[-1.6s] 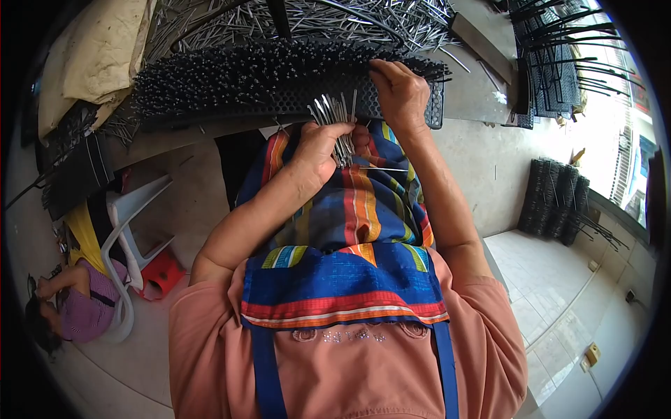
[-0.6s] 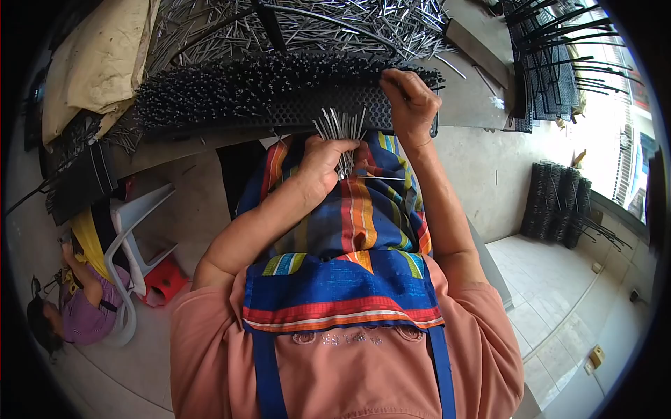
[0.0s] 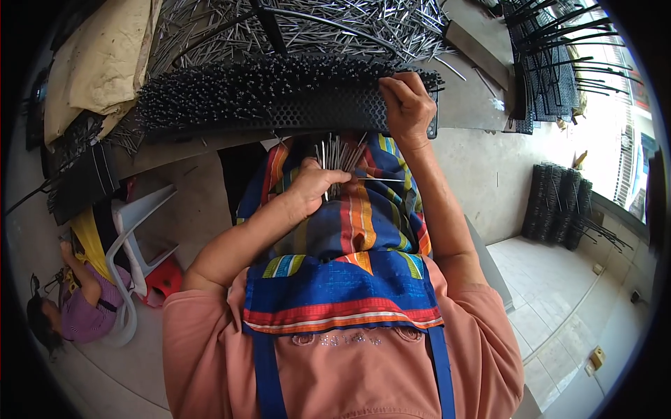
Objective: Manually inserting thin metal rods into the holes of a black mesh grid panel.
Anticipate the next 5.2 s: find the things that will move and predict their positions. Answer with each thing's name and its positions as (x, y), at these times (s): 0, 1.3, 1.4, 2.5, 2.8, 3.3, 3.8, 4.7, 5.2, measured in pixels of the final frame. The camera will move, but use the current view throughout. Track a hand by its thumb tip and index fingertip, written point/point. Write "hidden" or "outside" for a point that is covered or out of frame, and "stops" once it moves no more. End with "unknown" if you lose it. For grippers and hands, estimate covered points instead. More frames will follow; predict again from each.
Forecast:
bundle of thin metal rods: (334, 163) (343, 138) (345, 138) (349, 141) (347, 140) (349, 137) stops
left hand: (352, 170)/(355, 162) (361, 140)/(364, 136) (363, 140)/(366, 135) (363, 148)/(366, 140) (362, 148)/(364, 139) (365, 146)/(367, 138) (365, 146)/(368, 133) (362, 147)/(365, 136) (362, 142)/(365, 138)
right hand: (386, 86)/(386, 80) (382, 125)/(383, 130) (381, 123)/(382, 127) (405, 86)/(407, 82) (404, 87)/(406, 83) (389, 85)/(391, 75) (391, 87)/(392, 77) (398, 87)/(401, 85) (396, 84)/(398, 81)

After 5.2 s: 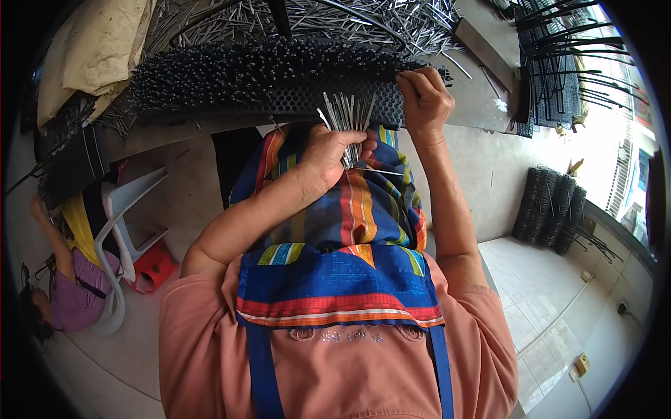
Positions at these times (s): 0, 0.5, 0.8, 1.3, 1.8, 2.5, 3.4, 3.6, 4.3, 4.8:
bundle of thin metal rods: (349, 126) (347, 128) (342, 129) (339, 137) (319, 135) (322, 134) stops
left hand: (364, 135)/(367, 130) (362, 136)/(365, 129) (359, 137)/(362, 131) (360, 146)/(366, 136) (336, 145)/(341, 132) (339, 140)/(345, 131) (341, 139)/(347, 133) (341, 138)/(347, 131) (345, 132)/(352, 126) (344, 137)/(347, 126)
right hand: (404, 78)/(407, 75) (396, 83)/(397, 75) (393, 77)/(396, 71) (366, 121)/(368, 123) (380, 79)/(381, 75) (380, 76)/(381, 72) (376, 80)/(378, 75) (367, 80)/(368, 75) (356, 106)/(357, 108) (388, 78)/(391, 74)

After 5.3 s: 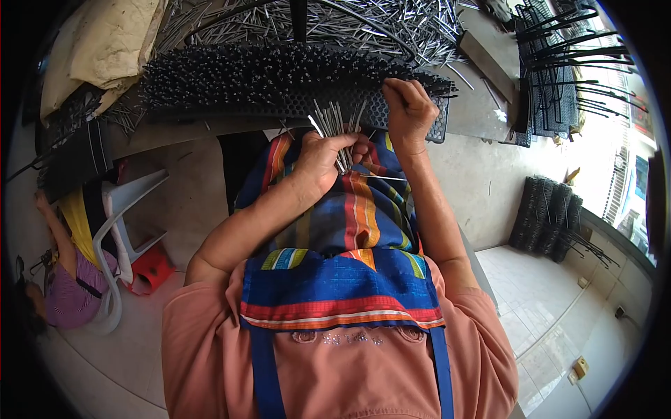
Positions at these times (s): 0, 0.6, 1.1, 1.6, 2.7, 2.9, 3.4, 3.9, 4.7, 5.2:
bundle of thin metal rods: (338, 132) (339, 148) (343, 139) (336, 135) (318, 134) (319, 135) (316, 134) (325, 138) stops
left hand: (359, 138)/(361, 132) (355, 144)/(359, 147) (359, 143)/(365, 141) (352, 144)/(357, 136) (330, 141)/(333, 132) (331, 140)/(334, 133) (328, 133)/(330, 129) (339, 140)/(343, 130) (338, 141)/(342, 133) (338, 134)/(342, 128)
right hand: (386, 89)/(389, 86) (419, 87)/(419, 82) (411, 89)/(410, 84) (395, 99)/(397, 95) (359, 87)/(359, 82) (353, 86)/(353, 79) (347, 82)/(345, 68) (340, 124)/(343, 130) (363, 80)/(366, 75) (361, 90)/(365, 82)

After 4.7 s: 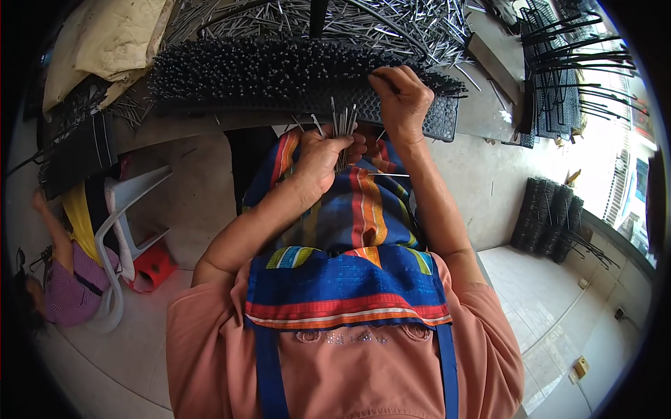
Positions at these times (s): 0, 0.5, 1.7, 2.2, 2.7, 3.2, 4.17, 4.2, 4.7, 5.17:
bundle of thin metal rods: (342, 133) (341, 130) (352, 142) (354, 137) (354, 137) (364, 136) (360, 134) (360, 135) (362, 132) (382, 141)
left hand: (351, 137)/(355, 129) (352, 130)/(355, 124) (364, 145)/(369, 137) (366, 142)/(371, 132) (364, 143)/(370, 130) (374, 136)/(381, 131) (368, 139)/(373, 136) (368, 139)/(373, 134) (370, 133)/(377, 129) (389, 144)/(398, 141)
right hand: (378, 77)/(381, 72) (375, 87)/(380, 80) (399, 83)/(401, 78) (405, 81)/(404, 77) (391, 90)/(391, 84) (377, 119)/(378, 122) (398, 88)/(401, 82) (398, 89)/(401, 83) (394, 86)/(398, 81) (394, 127)/(395, 131)

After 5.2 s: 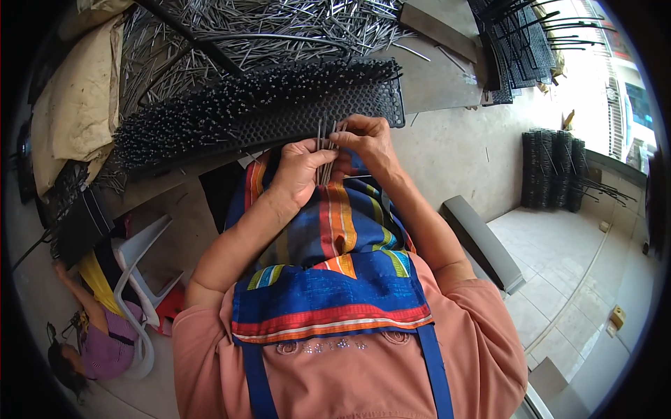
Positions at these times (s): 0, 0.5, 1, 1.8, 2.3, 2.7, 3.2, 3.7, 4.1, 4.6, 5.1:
bundle of thin metal rods: (326, 150) (347, 135) (354, 135) (360, 139) (357, 138) (356, 139) (359, 138) hidden hidden hidden hidden
left hand: (334, 150)/(342, 145) (352, 137)/(359, 132) (360, 139)/(365, 132) (366, 134)/(374, 133) (364, 133)/(373, 131) (363, 135)/(371, 132) (367, 135)/(377, 132) (359, 126)/(362, 122) (353, 130)/(360, 125) (156, 42)/(160, 15) (215, 49)/(239, 17)
right hand: (334, 133)/(337, 136) (407, 74)/(409, 73) (387, 81)/(391, 76) (422, 75)/(422, 73) (413, 76)/(415, 76) (399, 83)/(399, 79) (404, 84)/(404, 69) (384, 83)/(385, 81) (357, 82)/(357, 75) (352, 132)/(350, 123) (341, 157)/(337, 149)

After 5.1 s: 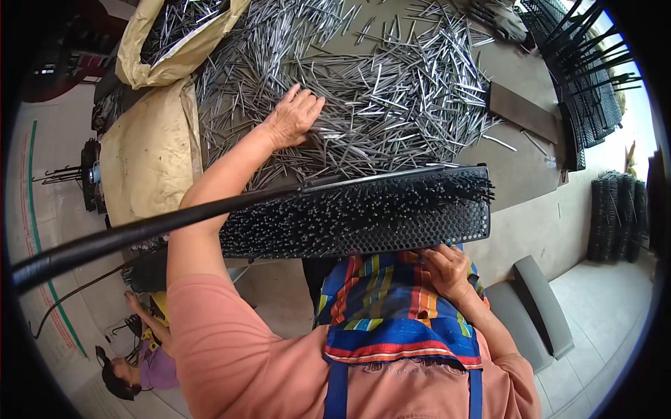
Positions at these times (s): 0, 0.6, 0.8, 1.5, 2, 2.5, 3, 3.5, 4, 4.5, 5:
bundle of thin metal rods: hidden (320, 83) (315, 87) (353, 57) (357, 88) (196, 163) (388, 315) (375, 296) (359, 288) (374, 265) (370, 266)
left hand: (301, 132)/(321, 99) (310, 90)/(312, 75) (331, 68)/(328, 64) (373, 42)/(363, 36) (352, 118)/(353, 94) (211, 150)/(207, 130) (400, 318)/(403, 296) (386, 306)/(392, 291) (372, 297)/(374, 283) (387, 271)/(386, 258) (386, 272)/(384, 266)
right hand: (429, 261)/(426, 255) (430, 250)/(430, 244) (431, 162)/(430, 148) (372, 52)/(363, 57) (417, 56)/(419, 57) (422, 216)/(426, 198) (382, 321)/(371, 304) (401, 305)/(393, 301) (411, 295)/(400, 275) (412, 275)/(407, 265) (393, 217)/(394, 217)

